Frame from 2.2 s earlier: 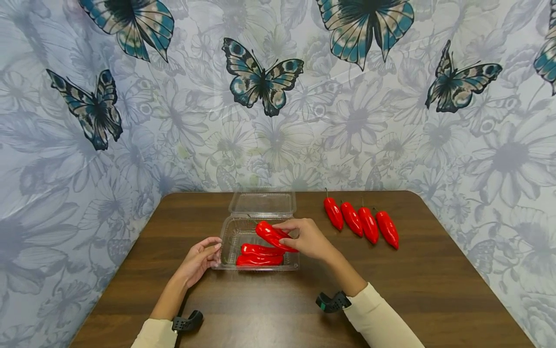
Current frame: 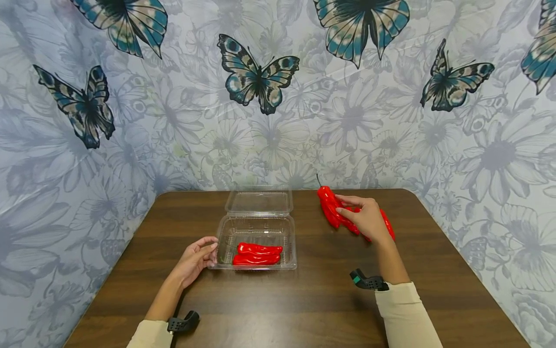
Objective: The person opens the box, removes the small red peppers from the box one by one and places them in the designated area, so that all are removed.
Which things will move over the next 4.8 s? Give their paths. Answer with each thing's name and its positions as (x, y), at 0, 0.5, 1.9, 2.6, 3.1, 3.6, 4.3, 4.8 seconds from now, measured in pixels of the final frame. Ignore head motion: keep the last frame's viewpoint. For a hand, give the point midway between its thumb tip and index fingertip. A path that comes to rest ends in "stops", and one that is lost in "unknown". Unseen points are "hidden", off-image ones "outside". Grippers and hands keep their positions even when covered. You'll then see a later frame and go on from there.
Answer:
red pepper: (334, 205) (348, 200) (392, 213) (398, 222) (399, 226) stops
right hand: (337, 202) (353, 199) (398, 211) (403, 220) (404, 224) stops

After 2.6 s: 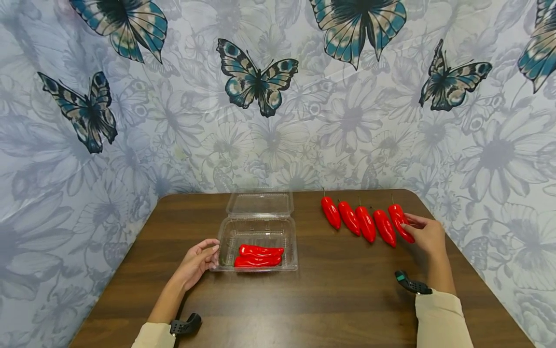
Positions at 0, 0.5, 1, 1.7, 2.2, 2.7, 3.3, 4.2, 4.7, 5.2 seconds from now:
right hand: (405, 220) (407, 224) (406, 227) (408, 228) (409, 228) (412, 226) (402, 211) (362, 200) (341, 205) (321, 214)

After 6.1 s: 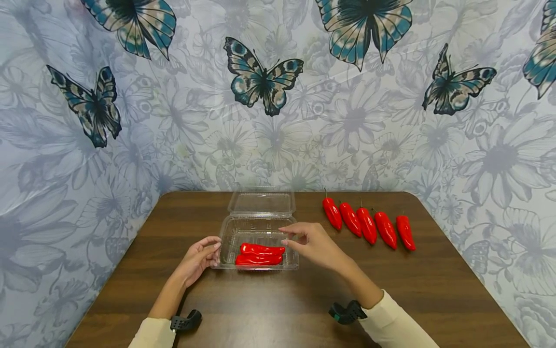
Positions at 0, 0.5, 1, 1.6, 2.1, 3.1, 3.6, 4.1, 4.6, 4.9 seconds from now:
red pepper: (261, 249) (261, 249) (261, 249) (257, 249) (257, 249) (258, 247) (262, 237) (277, 231) (294, 229) (304, 232)
right hand: (280, 240) (262, 245) (255, 246) (254, 250) (254, 249) (252, 244) (257, 235) (273, 227) (291, 225) (300, 227)

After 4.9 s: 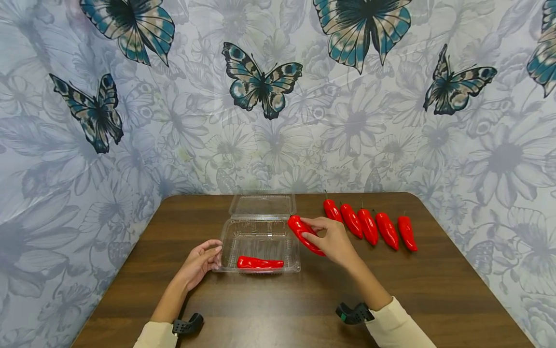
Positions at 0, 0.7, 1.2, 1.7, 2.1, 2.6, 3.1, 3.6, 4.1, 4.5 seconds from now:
red pepper: (305, 235) (323, 244) (330, 246) (333, 248) (334, 249) stops
right hand: (301, 229) (320, 237) (328, 240) (330, 241) (332, 243) (332, 244) stops

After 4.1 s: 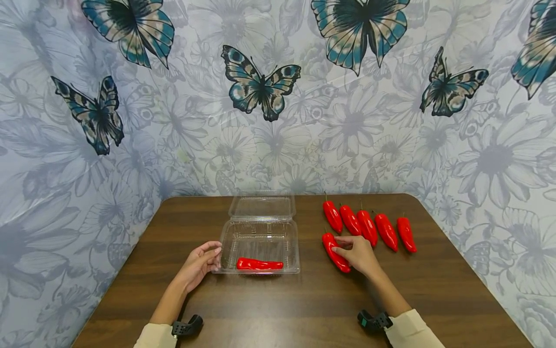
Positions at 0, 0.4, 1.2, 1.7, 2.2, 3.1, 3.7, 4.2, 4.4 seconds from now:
right hand: (335, 246) (335, 246) (330, 236) (308, 237) (284, 246) (261, 256) (254, 263) stops

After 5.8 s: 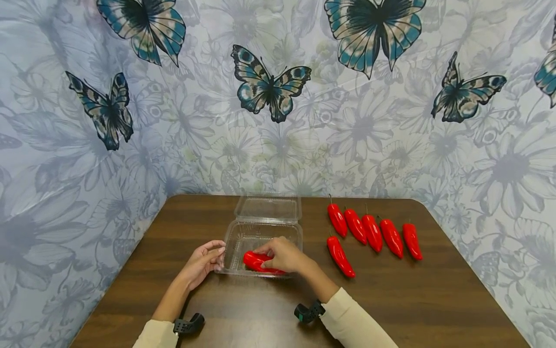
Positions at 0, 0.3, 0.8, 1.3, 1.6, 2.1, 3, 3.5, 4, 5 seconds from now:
red pepper: (262, 263) (266, 261) (273, 257) (287, 250) (296, 247) (315, 244) (347, 245) (361, 251) (369, 257) (369, 265)
right hand: (257, 262) (259, 259) (268, 255) (282, 248) (291, 244) (310, 240) (344, 241) (358, 246) (366, 250) (366, 258)

